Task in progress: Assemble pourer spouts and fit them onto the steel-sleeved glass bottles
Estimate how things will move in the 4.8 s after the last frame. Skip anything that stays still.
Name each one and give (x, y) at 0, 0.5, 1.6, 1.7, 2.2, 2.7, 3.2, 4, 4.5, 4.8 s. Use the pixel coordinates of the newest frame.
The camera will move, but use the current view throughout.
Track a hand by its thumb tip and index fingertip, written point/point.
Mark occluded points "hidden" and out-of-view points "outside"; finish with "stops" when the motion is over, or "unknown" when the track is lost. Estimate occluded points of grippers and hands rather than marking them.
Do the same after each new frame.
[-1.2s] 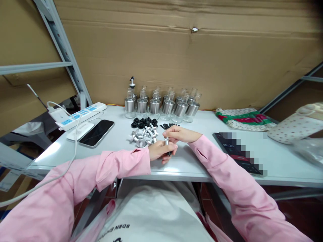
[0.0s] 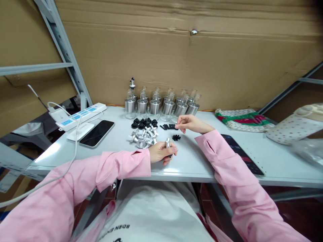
silver pourer spout: (168, 144) (168, 144) (168, 144) (168, 144) (168, 144) (168, 144) (168, 143) (169, 136) (165, 125) (163, 125)
black pourer stopper: hidden hidden (170, 155) (170, 155) hidden hidden hidden (165, 140) (160, 126) (158, 126)
small black spout tip: (176, 126) (177, 134) hidden hidden hidden hidden hidden hidden hidden hidden
left hand: (180, 148)/(174, 154) (181, 148)/(174, 154) (180, 147)/(174, 154) (181, 147)/(174, 154) (180, 147)/(175, 154) (180, 147)/(175, 153) (181, 151)/(173, 153) (177, 144)/(172, 147) (158, 117)/(160, 133) (159, 120)/(158, 131)
right hand: (175, 129)/(178, 127) (180, 137)/(178, 134) (180, 141)/(177, 136) (179, 141)/(176, 135) (180, 137)/(173, 134) (175, 134)/(171, 137) (168, 132)/(166, 136) (172, 137)/(172, 133) (168, 126)/(167, 125) (167, 128)/(162, 125)

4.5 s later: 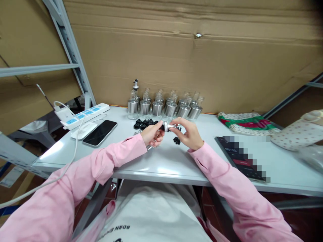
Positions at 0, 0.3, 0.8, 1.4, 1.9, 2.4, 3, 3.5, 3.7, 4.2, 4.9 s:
silver pourer spout: (168, 126) (165, 127) (165, 127) (167, 127) (167, 126) (164, 127) (167, 128) (159, 122) (159, 120) (168, 113) (165, 116)
black pourer stopper: (163, 127) (160, 127) (160, 127) (163, 128) (162, 125) (160, 128) (161, 126) (154, 119) (155, 120) (140, 107) (140, 120)
left hand: (161, 119)/(162, 134) (161, 121)/(161, 133) (163, 119)/(161, 131) (165, 122)/(160, 132) (162, 128)/(157, 128) (165, 119)/(157, 134) (164, 128)/(157, 129) (153, 120)/(153, 120) (153, 114)/(150, 125) (142, 109)/(141, 107) (140, 119)/(144, 119)
right hand: (170, 128)/(169, 127) (169, 130)/(165, 127) (168, 131)/(166, 127) (169, 131)/(166, 131) (168, 126)/(169, 128) (167, 130)/(165, 128) (168, 126)/(167, 121) (161, 121)/(161, 118) (159, 124)/(160, 118) (173, 118)/(171, 115) (170, 119)/(166, 116)

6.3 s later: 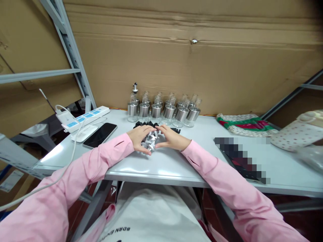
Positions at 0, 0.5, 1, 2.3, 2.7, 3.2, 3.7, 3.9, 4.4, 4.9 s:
steel-sleeved glass bottle: (135, 102) (135, 102) (135, 102) (156, 66) (177, 140) (165, 155) (165, 157) (165, 157) (167, 158) (168, 157)
silver pourer spout with black stopper: (135, 90) (135, 90) (135, 90) (184, 24) (186, 106) (171, 129) (172, 129) (172, 130) (180, 127) (202, 147)
black spout flip cap: (135, 84) (135, 84) (135, 84) (197, 5) (193, 94) (172, 120) (174, 120) (174, 120) (186, 120) (218, 151)
left hand: (150, 156)/(157, 131) (159, 148)/(162, 131) (174, 184)/(185, 168) (173, 188)/(185, 155) (165, 170)/(182, 149) (164, 173)/(174, 164) (165, 175)/(173, 166) (165, 177)/(172, 167) (166, 177)/(177, 163) (164, 178)/(174, 165)
right hand: (155, 149)/(153, 128) (158, 142)/(155, 124) (158, 111)/(156, 107) (148, 70)/(146, 62) (192, 112)/(183, 94) (173, 134)/(183, 112) (171, 133)/(169, 130) (171, 134)/(169, 130) (187, 127)/(174, 132) (189, 138)/(203, 145)

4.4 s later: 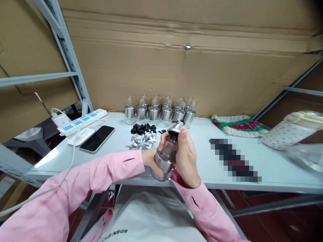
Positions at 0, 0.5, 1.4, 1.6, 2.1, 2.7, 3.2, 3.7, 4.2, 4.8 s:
steel-sleeved glass bottle: (164, 160) (165, 159) (168, 155) (171, 120) (125, 107) (127, 111) (131, 107) (131, 108) (133, 106) (133, 106)
silver pourer spout with black stopper: (176, 130) (197, 148) (192, 147) (209, 115) (133, 96) (130, 99) (130, 101) (129, 102) (160, 126) (163, 143)
black spout flip cap: (181, 123) (211, 152) (193, 148) (216, 115) (131, 93) (128, 96) (129, 99) (128, 100) (140, 113) (163, 141)
left hand: (163, 179)/(174, 165) (162, 180)/(172, 167) (163, 180)/(175, 165) (164, 178)/(175, 160) (165, 171)/(173, 159) (165, 172)/(173, 159) (165, 171)/(174, 160) (167, 171)/(173, 162) (167, 167)/(173, 157) (169, 161)/(169, 159)
right hand: (182, 130)/(171, 135) (185, 140)/(198, 146) (175, 145)/(177, 143) (184, 109)/(191, 107) (127, 95)/(127, 95) (126, 101)/(125, 98) (129, 102)/(129, 98) (132, 102)/(130, 98) (152, 127)/(154, 125) (155, 144)/(152, 140)

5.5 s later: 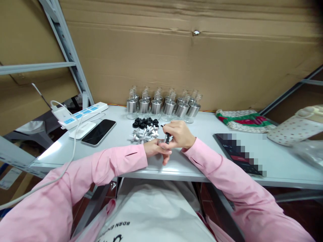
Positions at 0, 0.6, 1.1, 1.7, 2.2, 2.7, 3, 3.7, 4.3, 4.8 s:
silver pourer spout with black stopper: (166, 143) (164, 147) (165, 148) (166, 153) (164, 150) (165, 156) stops
black spout flip cap: (168, 138) (167, 138) hidden hidden (165, 140) (168, 138) (175, 119) (184, 128) (182, 127) (180, 127)
left hand: (174, 154)/(166, 157) (177, 159)/(164, 161) (178, 158)/(165, 162) (177, 166)/(171, 169) (175, 163)/(169, 166) (175, 171)/(168, 165) (176, 172)/(169, 165) stops
right hand: (158, 144)/(169, 138) (160, 148)/(165, 139) (161, 147)/(164, 138) (165, 149)/(166, 144) (159, 151)/(168, 141) (174, 131)/(170, 140) (173, 110)/(183, 119) (185, 124)/(187, 129) (185, 128)/(182, 128) (183, 128)/(179, 129)

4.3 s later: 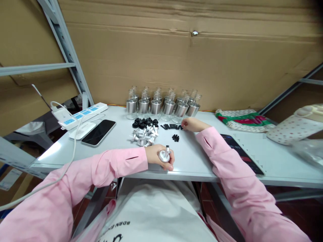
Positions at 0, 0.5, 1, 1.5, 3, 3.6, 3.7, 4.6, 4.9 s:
left hand: (175, 174)/(170, 166) (175, 173)/(170, 166) (175, 173)/(170, 166) (176, 173)/(170, 167) (176, 174)/(170, 167) (176, 173)/(170, 167) (176, 173)/(170, 167) (175, 165)/(171, 162) (175, 163)/(171, 161)
right hand: (185, 128)/(182, 127) (183, 127)/(179, 129) (182, 124)/(175, 127) (171, 126)/(162, 127) (180, 122)/(175, 126) (171, 124)/(165, 127) (171, 125)/(165, 128) (163, 140)/(167, 143) (161, 138)/(168, 142)

